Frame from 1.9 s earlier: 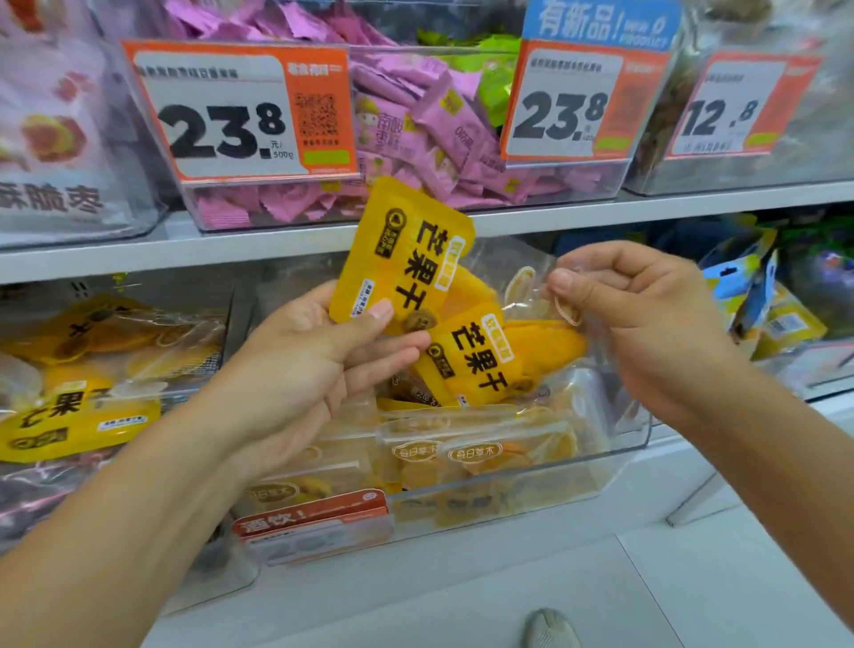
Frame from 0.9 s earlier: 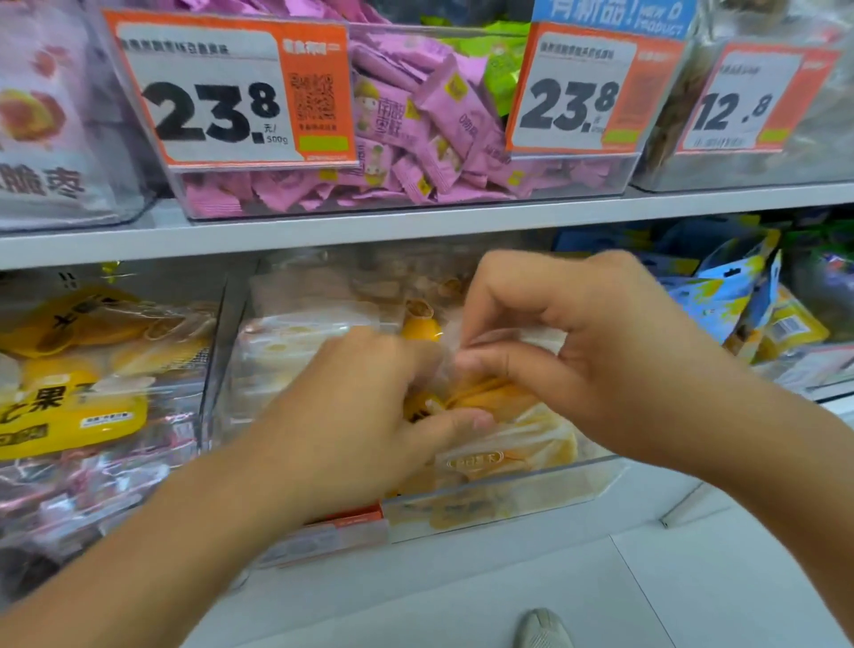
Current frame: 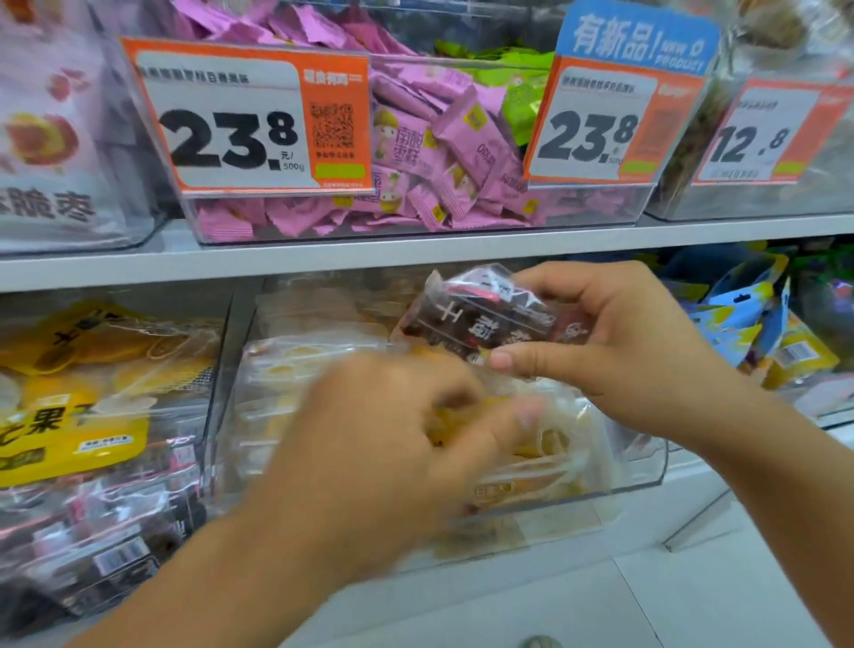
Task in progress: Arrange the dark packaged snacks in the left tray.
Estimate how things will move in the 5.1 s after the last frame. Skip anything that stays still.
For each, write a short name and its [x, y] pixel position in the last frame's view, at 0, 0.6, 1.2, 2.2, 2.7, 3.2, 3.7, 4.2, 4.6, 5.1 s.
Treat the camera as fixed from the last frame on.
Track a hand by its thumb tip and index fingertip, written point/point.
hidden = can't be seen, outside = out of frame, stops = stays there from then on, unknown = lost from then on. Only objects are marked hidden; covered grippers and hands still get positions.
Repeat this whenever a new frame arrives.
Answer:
dark dried plum packet: [491, 318] [351, 385] [75, 368] outside outside outside outside [38, 549] outside outside
dark dried plum packet: hidden hidden [427, 246] [260, 489] [239, 496] [230, 495] [198, 515] [220, 508] [238, 502] [259, 496]
left hand: [554, 404]/[498, 404] [366, 415]/[369, 359] [71, 395]/[28, 340] outside unknown
right hand: [496, 368]/[484, 316] [422, 393]/[439, 427] [335, 240]/[340, 219] [131, 547]/[89, 561] [48, 613]/[48, 597] [137, 554]/[84, 587] outside/[35, 632] outside/[39, 609] outside outside

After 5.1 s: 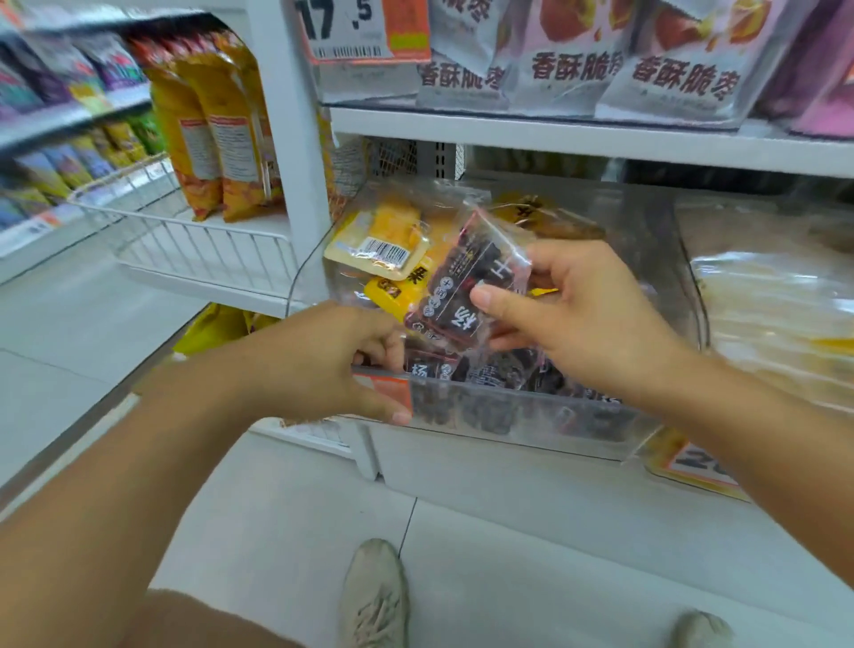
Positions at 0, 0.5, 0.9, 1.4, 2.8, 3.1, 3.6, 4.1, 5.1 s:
dark dried plum packet: [467, 283] [452, 326] [373, 316] [384, 271] [580, 336] [549, 326] [528, 339] [540, 342] [494, 366]
left hand: [415, 427]/[403, 375] [347, 347]/[362, 288] [348, 299]/[351, 298] [357, 359]/[338, 326] [523, 374]/[513, 348] [501, 363]/[519, 348] [478, 370]/[493, 330] [483, 360]/[483, 348] [483, 340]/[486, 342]
right hand: [484, 297]/[489, 301] [453, 329]/[448, 302] [373, 316]/[375, 291] [397, 273]/[399, 250] [574, 337]/[578, 319] [546, 326]/[540, 303] [515, 351]/[540, 327] [527, 355]/[550, 334] [495, 361]/[504, 364]

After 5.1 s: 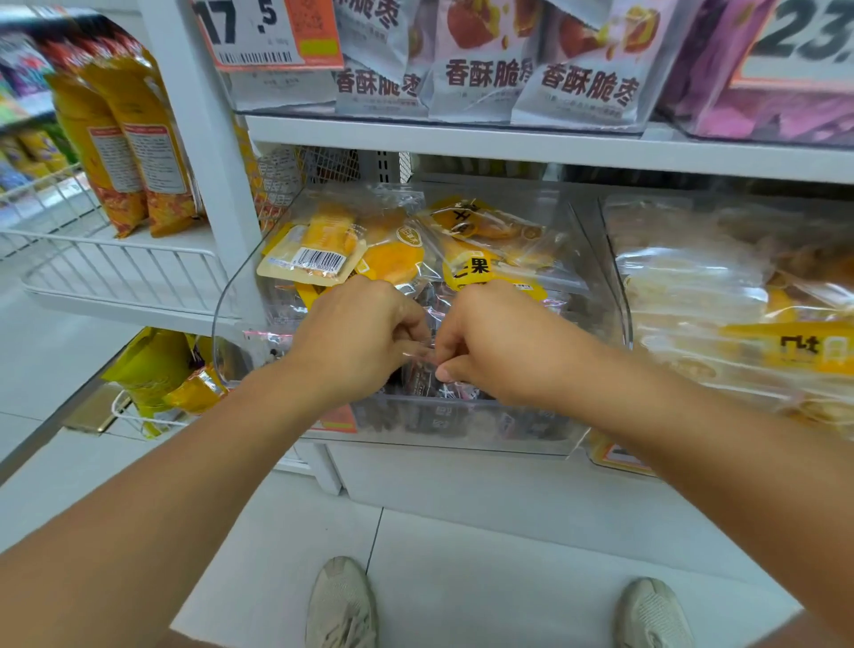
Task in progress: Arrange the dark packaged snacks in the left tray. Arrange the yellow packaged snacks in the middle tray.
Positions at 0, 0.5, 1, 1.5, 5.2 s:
yellow dried mango pouch: [797, 347] [797, 347] [815, 353] [830, 358] hidden
left hand: [424, 348]/[426, 350] [464, 344]/[431, 257] [659, 293]/[657, 262] outside/[776, 307] [803, 280]/[813, 238]
right hand: [436, 369]/[444, 371] [469, 394]/[514, 318] [660, 343]/[639, 283] outside outside

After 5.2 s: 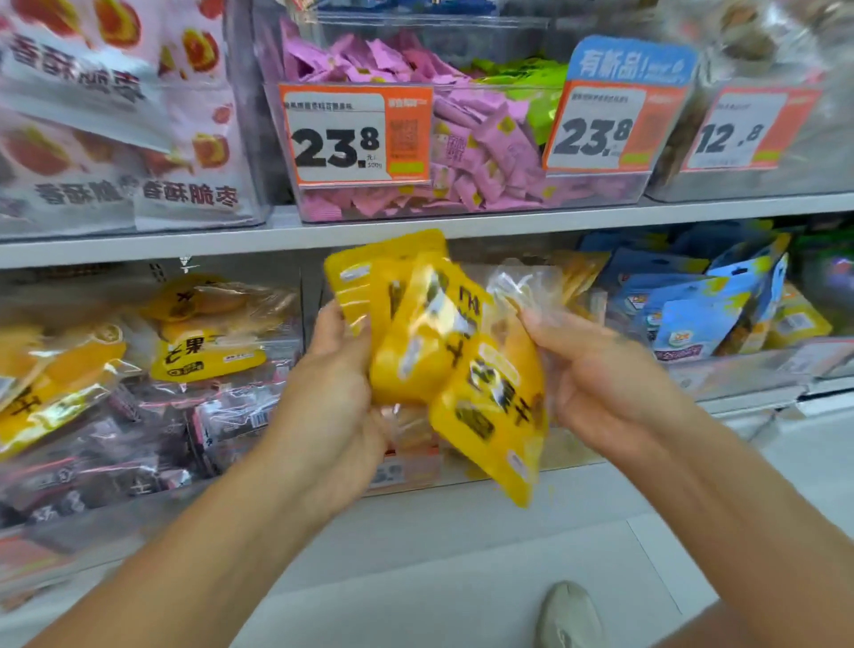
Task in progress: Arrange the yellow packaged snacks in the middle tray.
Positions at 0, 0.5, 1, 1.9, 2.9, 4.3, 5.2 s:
stack of yellow dried mango pouches: [447, 347] [457, 293] [467, 404] [407, 382] [339, 367] [386, 349] [456, 330]
pair of yellow dried mango pouches: hidden hidden hidden hidden [540, 331] [481, 399] [606, 319]
right hand: [521, 316]/[492, 309] [523, 294]/[501, 274] [474, 270]/[466, 280] [393, 287]/[469, 220] [563, 291]/[557, 305] [452, 387]/[479, 347] [581, 248]/[582, 264]

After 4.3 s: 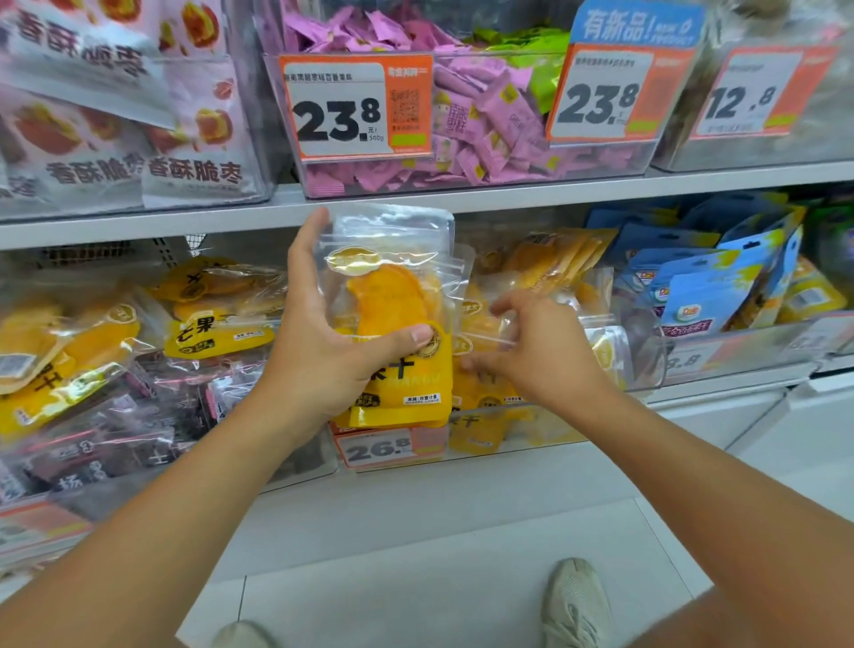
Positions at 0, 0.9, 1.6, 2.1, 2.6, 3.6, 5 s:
stack of yellow dried mango pouches: [391, 321] [461, 303] [521, 301] [520, 317] [500, 340] [491, 379] [460, 389]
pair of yellow dried mango pouches: [487, 374] [611, 289] [531, 294] [523, 324] [499, 355] hidden hidden
yellow dried mango pouch: hidden hidden hidden hidden hidden [488, 333] [526, 253]
yellow dried mango pouch: hidden hidden hidden hidden hidden [564, 341] [580, 279]
left hand: [427, 331]/[334, 207] [485, 265]/[399, 202] [533, 297]/[455, 182] [528, 321]/[458, 184] [514, 389]/[476, 242] [498, 396]/[471, 383] [568, 283]/[557, 252]
right hand: [458, 362]/[484, 323] [586, 218]/[587, 233] [511, 250]/[549, 201] [521, 345]/[544, 209] [509, 393]/[495, 306] [544, 315]/[528, 282] [559, 276]/[563, 277]

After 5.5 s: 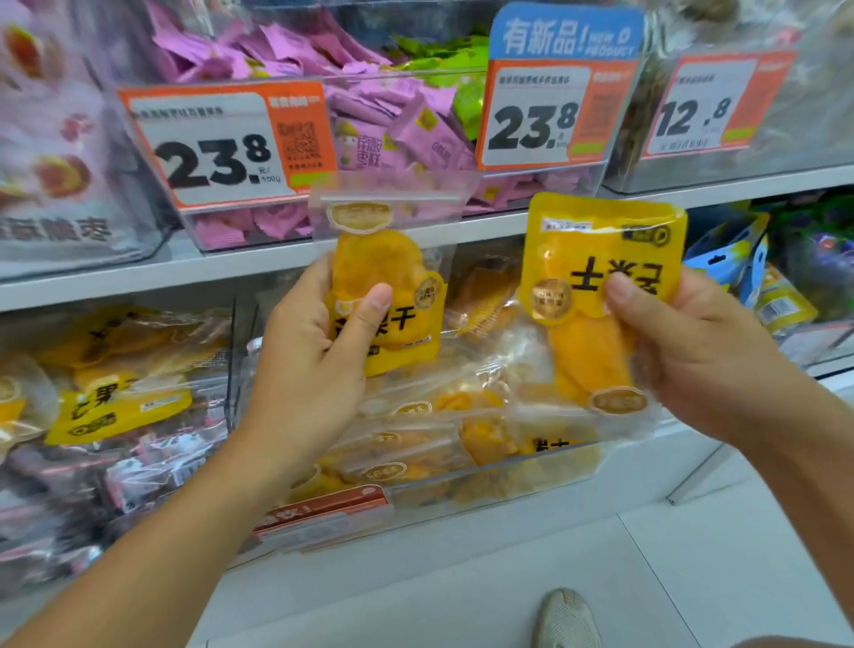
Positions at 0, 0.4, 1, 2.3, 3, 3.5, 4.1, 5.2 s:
yellow dried mango pouch: [384, 278] [384, 309] [373, 319] [412, 319] [391, 307] [377, 291] [254, 359] [250, 394]
yellow dried mango pouch: [598, 307] [503, 331] [424, 320] [420, 328] [398, 317] [382, 301] [250, 375] [250, 410]
bunch of yellow dried mango pouches: hidden hidden hidden [519, 394] [521, 381] [595, 266] [479, 297] [398, 365]
left hand: [388, 282]/[399, 255] [404, 319]/[389, 263] [468, 327]/[385, 277] [425, 346]/[436, 296] [411, 330]/[409, 289] [405, 307]/[404, 279] [265, 298]/[254, 278] [206, 334]/[275, 330]
right hand: [614, 284]/[574, 287] [518, 280]/[497, 258] [446, 321]/[474, 348] [487, 390]/[502, 346] [482, 365]/[508, 335] [635, 242]/[720, 218] [540, 248]/[525, 230] [417, 322]/[399, 302]

